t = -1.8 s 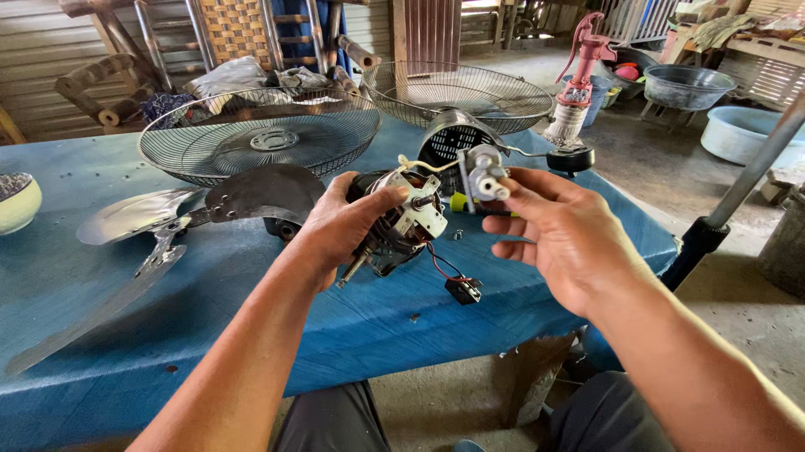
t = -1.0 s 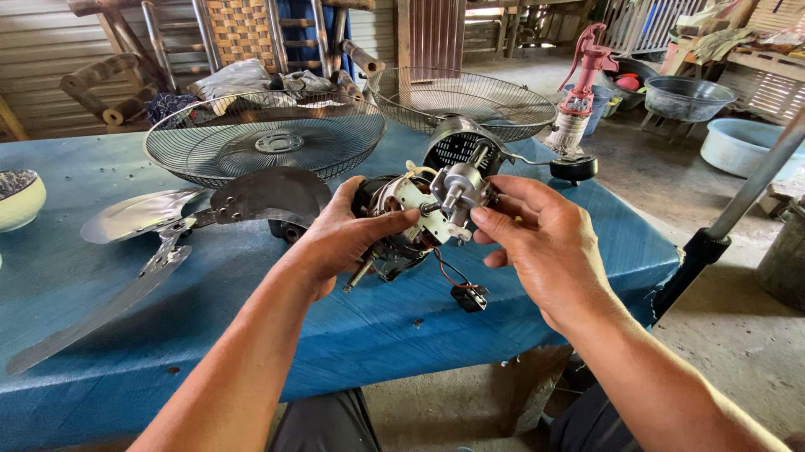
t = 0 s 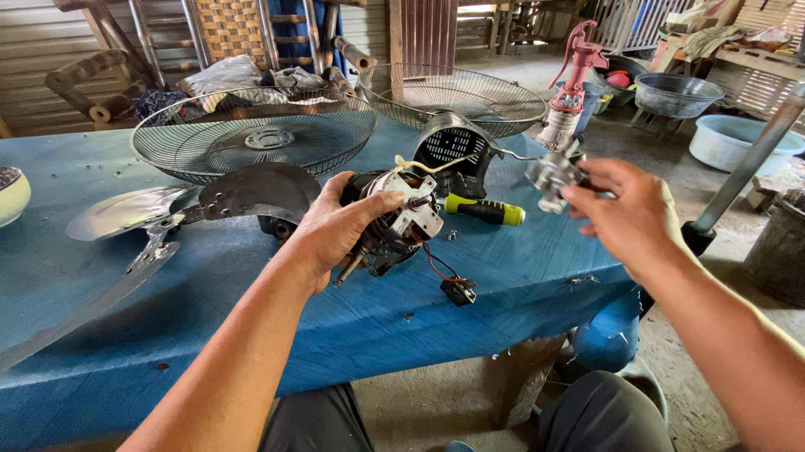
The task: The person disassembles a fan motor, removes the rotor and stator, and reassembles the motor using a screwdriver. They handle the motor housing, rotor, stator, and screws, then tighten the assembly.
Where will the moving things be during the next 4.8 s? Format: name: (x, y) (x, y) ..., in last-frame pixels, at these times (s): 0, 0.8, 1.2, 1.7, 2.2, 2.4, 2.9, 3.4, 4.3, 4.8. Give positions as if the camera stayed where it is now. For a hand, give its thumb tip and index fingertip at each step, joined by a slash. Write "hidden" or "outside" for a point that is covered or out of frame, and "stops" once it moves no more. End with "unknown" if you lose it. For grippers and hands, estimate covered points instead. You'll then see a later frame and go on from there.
electric fan motor: (391, 217) (391, 218) (391, 218) (392, 218) (389, 219) (388, 220) (416, 203) (400, 206) stops
grey metal oscillation gearbox: (555, 175) (558, 214) stops
left hand: (400, 198)/(356, 175) (399, 201)/(352, 177) (400, 201)/(351, 178) (402, 207)/(351, 178) (370, 182)/(349, 185) (381, 189)/(359, 199) (361, 181)/(390, 189) (367, 198)/(407, 199) (359, 207)/(383, 195) (361, 203)/(371, 198)
right hand: (566, 192)/(577, 165) (573, 224)/(574, 199) (568, 217)/(569, 197) (552, 182)/(561, 159) (405, 247)/(415, 241) (405, 244)/(409, 239) (428, 217)/(430, 211) (418, 226)/(427, 175) (400, 189)/(410, 185) (411, 190)/(420, 178)

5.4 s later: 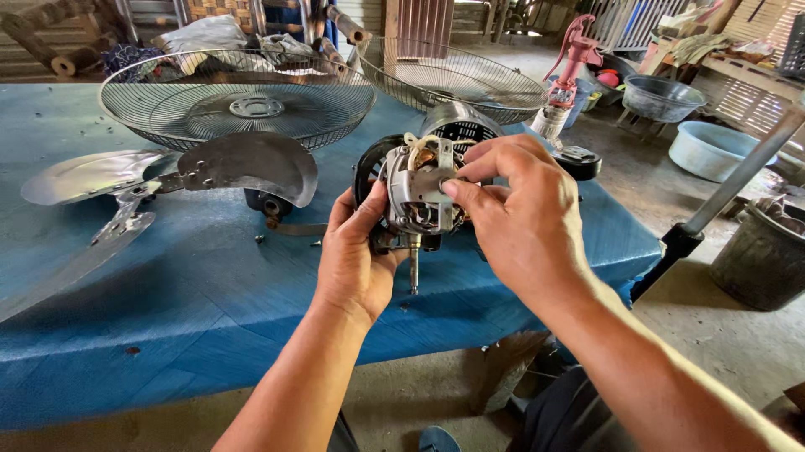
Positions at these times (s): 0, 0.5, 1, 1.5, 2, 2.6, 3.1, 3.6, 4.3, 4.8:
electric fan motor: (413, 192) (415, 190) (417, 191) (421, 191) (422, 192) (415, 192) (411, 193) (402, 188) stops
left hand: (375, 187)/(374, 181) (378, 189)/(374, 180) (382, 191)/(376, 182) (391, 196)/(379, 180) (388, 193)/(378, 183) (380, 191)/(374, 183) (371, 189)/(379, 180) (357, 186)/(387, 178) stops
right hand: (453, 183)/(464, 176) (455, 183)/(469, 175) (460, 183)/(481, 190) (462, 173)/(478, 189) (461, 176)/(481, 206) (451, 180)/(472, 189) (439, 183)/(456, 160) (494, 160)/(481, 179) (537, 129)/(540, 135) (472, 130)/(476, 130)

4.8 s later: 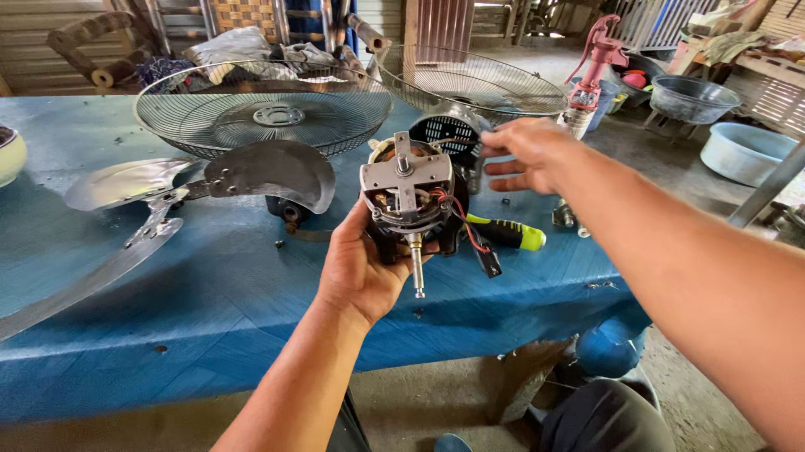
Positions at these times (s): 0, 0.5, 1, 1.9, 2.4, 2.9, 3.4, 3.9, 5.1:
electric fan motor: (409, 195) (413, 190) (421, 198) (423, 202) (422, 206) (424, 206) (420, 205) (415, 205) (413, 200)
right hand: (484, 138)/(488, 137) (507, 152)/(508, 151) (460, 204)/(462, 207) (458, 250)/(479, 227) (457, 257)/(478, 228) (462, 263)/(481, 228) (459, 241)/(470, 190) (440, 239)/(455, 184) (437, 186)/(434, 154)

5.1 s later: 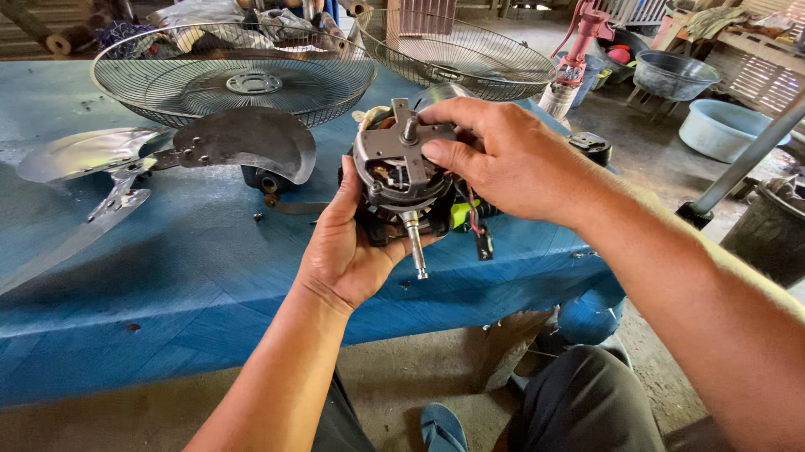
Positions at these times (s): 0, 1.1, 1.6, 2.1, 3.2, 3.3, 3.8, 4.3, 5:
left hand: (341, 160)/(398, 154) (355, 167)/(395, 155) (353, 166)/(394, 153) (353, 164)/(394, 155) (335, 161)/(401, 156) (335, 163)/(402, 154) (340, 159)/(405, 150) (354, 151)/(410, 158) (363, 158)/(413, 158)
right hand: (429, 153)/(426, 119) (434, 168)/(435, 139) (427, 160)/(441, 148) (426, 163)/(439, 142) (423, 211)/(449, 148) (424, 204)/(449, 146) (446, 186)/(458, 141) (474, 164)/(462, 167) (495, 171)/(480, 169)

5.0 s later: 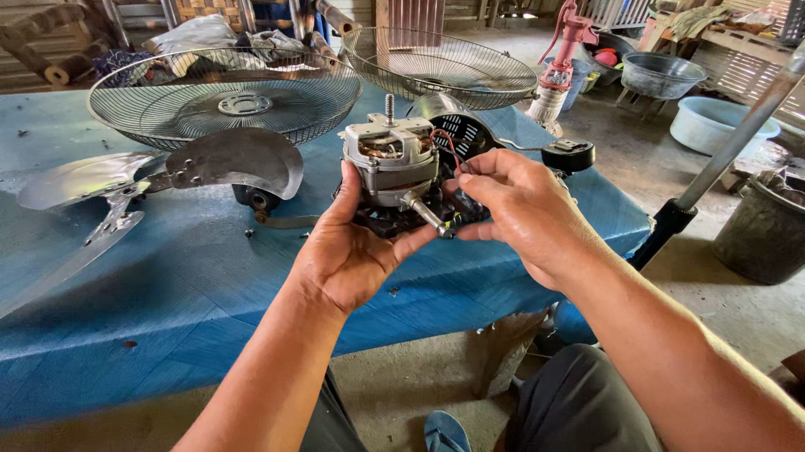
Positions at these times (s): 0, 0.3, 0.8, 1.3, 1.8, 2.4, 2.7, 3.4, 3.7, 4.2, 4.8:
electric fan motor: (392, 168) (396, 172) (391, 176) (376, 179) (369, 177) (368, 179) (368, 177) (370, 178) (373, 178) (375, 180) (389, 183)
left hand: (341, 169)/(392, 167) (342, 175)/(393, 176) (325, 177)/(397, 182) (321, 177)/(382, 180) (317, 174)/(376, 179) (318, 177)/(375, 178) (319, 173)/(378, 176) (319, 174)/(380, 178) (320, 174)/(381, 178) (321, 174)/(379, 179) (328, 171)/(398, 179)
right hand: (465, 175)/(454, 173) (474, 166)/(461, 172) (476, 149)/(470, 152) (453, 169)/(450, 167) (469, 191)/(461, 141) (472, 193)/(460, 145) (463, 194)/(452, 158) (422, 168)/(423, 184) (429, 150)/(426, 165) (421, 123)/(420, 134) (431, 173)/(439, 166)

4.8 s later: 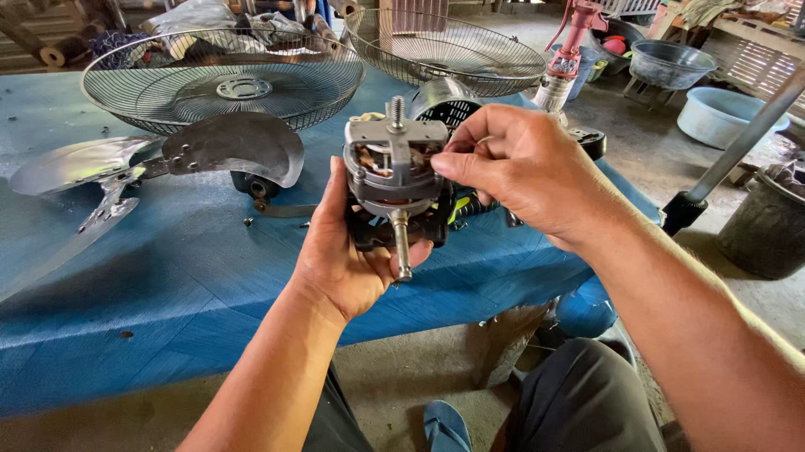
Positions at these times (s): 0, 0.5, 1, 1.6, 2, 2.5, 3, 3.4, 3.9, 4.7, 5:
electric fan motor: (395, 173) (403, 170) (402, 172) (386, 167) (379, 165) (381, 164) (409, 166) (422, 167) (426, 165) stops
left hand: (331, 159)/(404, 169) (335, 163)/(408, 172) (335, 161)/(408, 169) (328, 162)/(393, 169) (327, 161)/(386, 169) (327, 160)/(390, 171) (344, 163)/(409, 180) (366, 161)/(430, 182) (375, 163)/(423, 178) (376, 159)/(422, 173) (379, 157)/(422, 174)
right hand: (440, 163)/(449, 156) (444, 164)/(457, 157) (449, 167)/(458, 162) (426, 158)/(435, 152) (411, 158)/(420, 148) (412, 154)/(420, 145) (452, 154)/(458, 152) (458, 176)/(472, 154) (449, 162)/(480, 164) (447, 151)/(476, 153) (479, 136)/(489, 160)

